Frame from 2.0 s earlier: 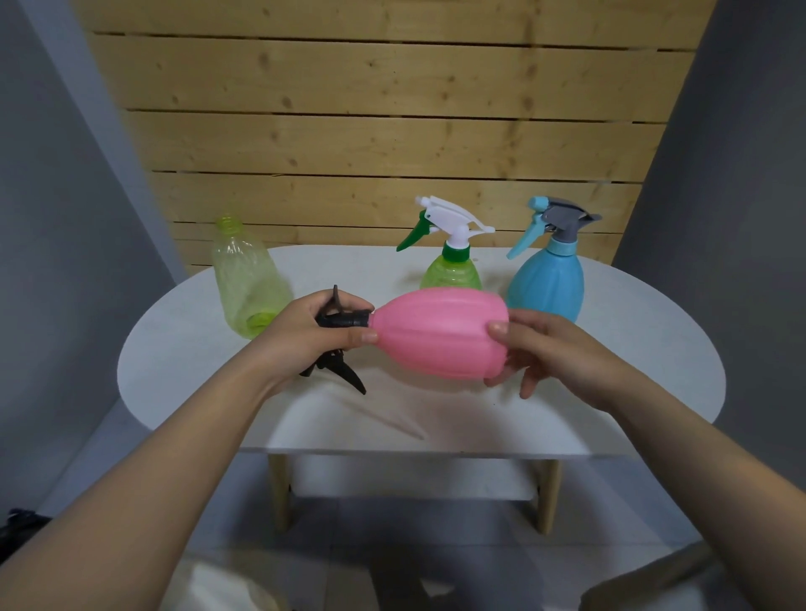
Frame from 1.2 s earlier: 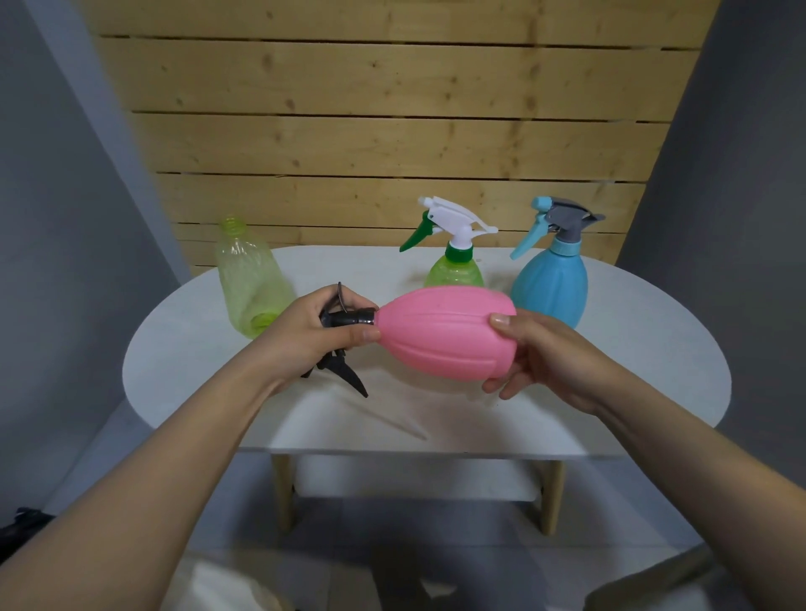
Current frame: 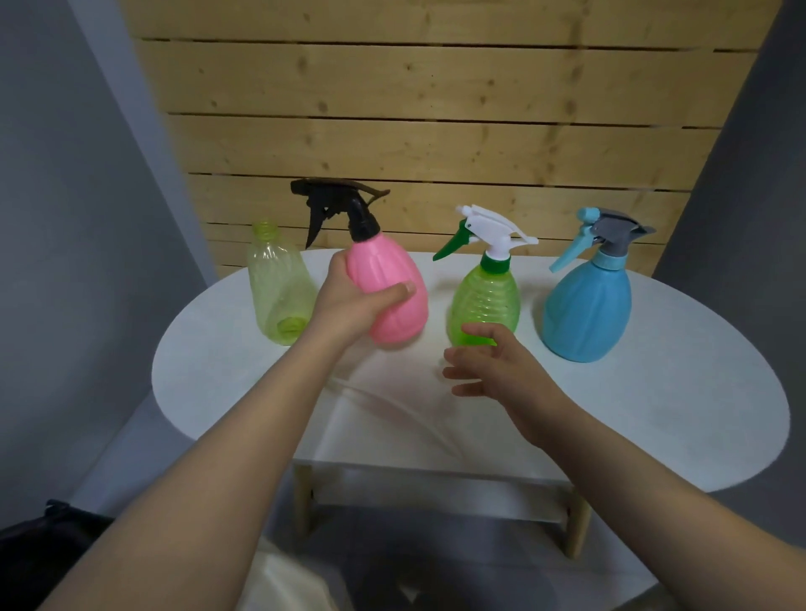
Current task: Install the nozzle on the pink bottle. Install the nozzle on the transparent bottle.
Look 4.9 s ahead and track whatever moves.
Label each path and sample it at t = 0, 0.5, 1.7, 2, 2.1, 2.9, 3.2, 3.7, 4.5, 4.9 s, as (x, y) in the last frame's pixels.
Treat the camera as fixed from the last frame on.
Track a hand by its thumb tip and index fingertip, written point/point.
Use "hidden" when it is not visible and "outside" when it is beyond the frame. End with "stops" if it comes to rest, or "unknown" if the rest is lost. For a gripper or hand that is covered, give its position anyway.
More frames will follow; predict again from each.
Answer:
pink bottle: (387, 289) (389, 305) stops
black spray nozzle: (338, 202) (365, 223) stops
transparent yellowish bottle: (281, 289) (281, 289) (277, 281) (299, 308) (335, 332) (459, 383) (459, 385) (539, 393) (557, 387) (541, 396)
gray and pale green spray nozzle: hidden (281, 374) (281, 374) (281, 374) (285, 371) (311, 358) (306, 362) (314, 354) (308, 346) (324, 342)
left hand: (410, 284)/(363, 248) (406, 314)/(370, 261) (304, 282)/(251, 259) (325, 299)/(287, 272) (359, 325)/(330, 299) (336, 358)/(327, 346) (340, 372)/(323, 338) (346, 347)/(331, 317) (337, 328)/(327, 323) (362, 331)/(338, 301)
right hand: (442, 353)/(458, 326) (443, 359)/(451, 338) (354, 337)/(355, 327) (357, 336)/(365, 310) (356, 352)/(368, 310) (443, 384)/(454, 322) (444, 392)/(454, 326) (531, 404)/(519, 335) (558, 419)/(543, 337) (541, 427)/(521, 343)

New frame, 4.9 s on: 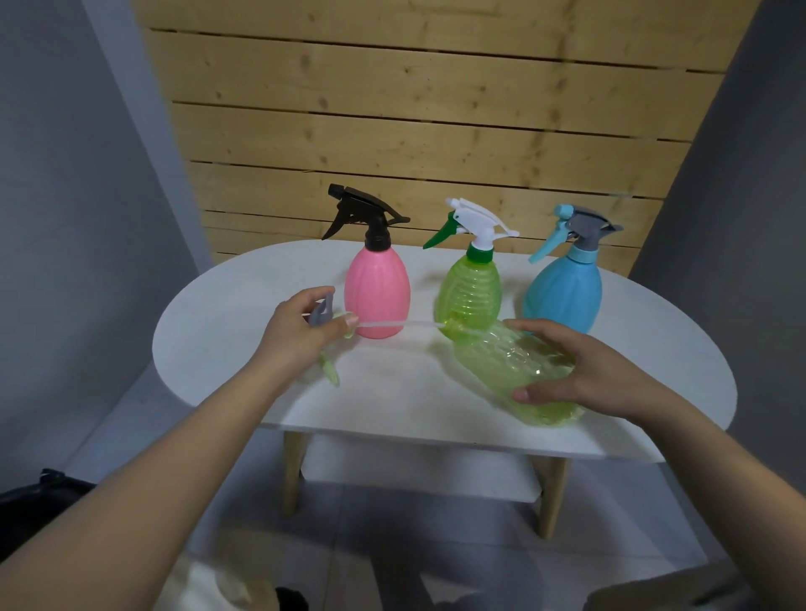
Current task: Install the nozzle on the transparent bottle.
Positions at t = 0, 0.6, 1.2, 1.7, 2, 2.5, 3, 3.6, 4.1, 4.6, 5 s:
transparent yellowish bottle: (515, 369) (488, 369) (491, 367) (489, 365) (487, 369) (478, 366) (486, 382) (460, 352) (453, 355) (458, 356) (452, 343)
gray and pale green spray nozzle: (320, 319) (375, 328) (376, 337) (371, 334) (371, 331) (373, 330) (380, 346) (345, 333) (341, 333) (346, 335) (343, 328)
left hand: (355, 310)/(334, 284) (413, 340)/(398, 284) (412, 354)/(410, 330) (409, 353)/(405, 327) (410, 348)/(406, 323) (416, 354)/(410, 324) (421, 372)/(417, 341) (385, 349)/(380, 324) (378, 343)/(373, 323) (386, 349)/(381, 326) (379, 341)/(376, 322)
right hand: (515, 398)/(500, 325) (486, 404)/(471, 321) (489, 405)/(478, 318) (487, 403)/(472, 317) (484, 403)/(470, 319) (474, 405)/(463, 317) (483, 411)/(458, 336) (508, 328)/(489, 318) (499, 340)/(487, 331) (494, 345)/(485, 329) (493, 354)/(492, 305)

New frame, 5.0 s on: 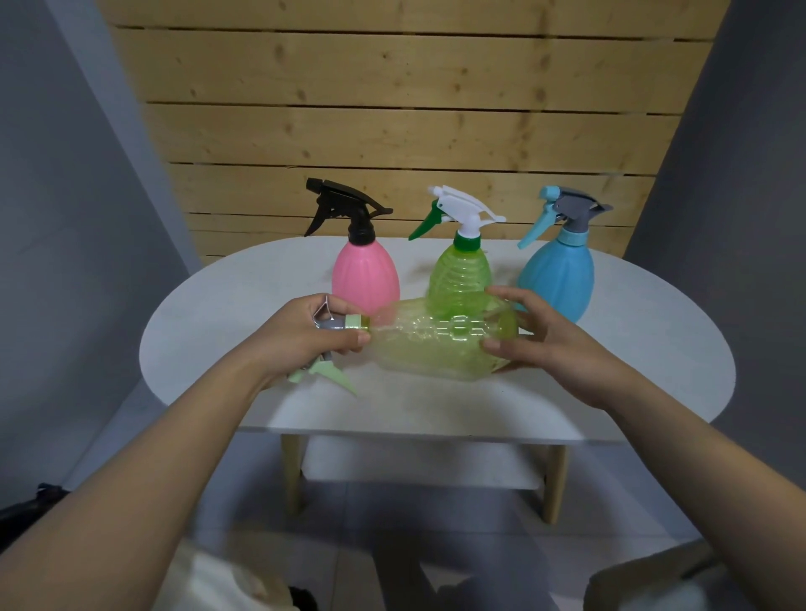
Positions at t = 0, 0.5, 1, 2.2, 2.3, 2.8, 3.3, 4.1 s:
transparent yellowish bottle: (442, 335) (450, 342) (449, 343) (451, 342) (451, 333) (352, 285) (265, 277) (280, 275)
gray and pale green spray nozzle: (327, 326) (333, 330) (332, 329) (333, 325) (328, 308) (237, 192) (204, 173) (238, 183)
left hand: (367, 337)/(363, 318) (375, 344)/(374, 321) (373, 346)/(369, 321) (377, 339)/(376, 301) (370, 320)/(369, 283) (359, 284)/(357, 264) (294, 275)/(243, 247) (293, 272)/(236, 233)
right hand: (483, 344)/(481, 293) (487, 331)/(481, 304) (483, 324)/(476, 311) (486, 324)/(477, 320) (494, 315)/(476, 312) (383, 316)/(396, 291) (355, 338)/(363, 316) (384, 330)/(379, 313)

